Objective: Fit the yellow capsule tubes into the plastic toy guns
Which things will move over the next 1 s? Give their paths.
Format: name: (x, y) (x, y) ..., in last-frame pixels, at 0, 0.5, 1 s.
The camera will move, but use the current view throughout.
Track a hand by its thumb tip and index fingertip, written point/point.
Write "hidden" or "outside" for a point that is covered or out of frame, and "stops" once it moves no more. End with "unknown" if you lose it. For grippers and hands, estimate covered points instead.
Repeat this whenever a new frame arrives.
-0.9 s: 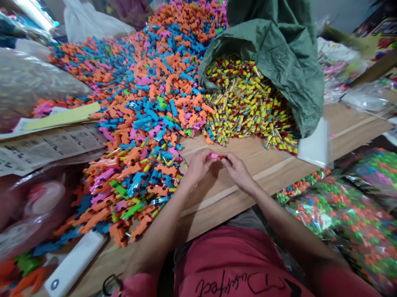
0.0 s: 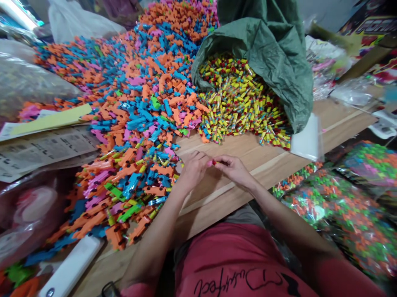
pink plastic toy gun: (208, 164) (199, 163) (185, 177)
yellow capsule tube with red cap: (215, 163) (208, 161) (179, 165)
left hand: (212, 161)/(213, 163) (196, 161)/(200, 162) (143, 98)/(138, 97)
right hand: (214, 165)/(211, 162) (210, 161)/(206, 157) (210, 136)/(210, 128)

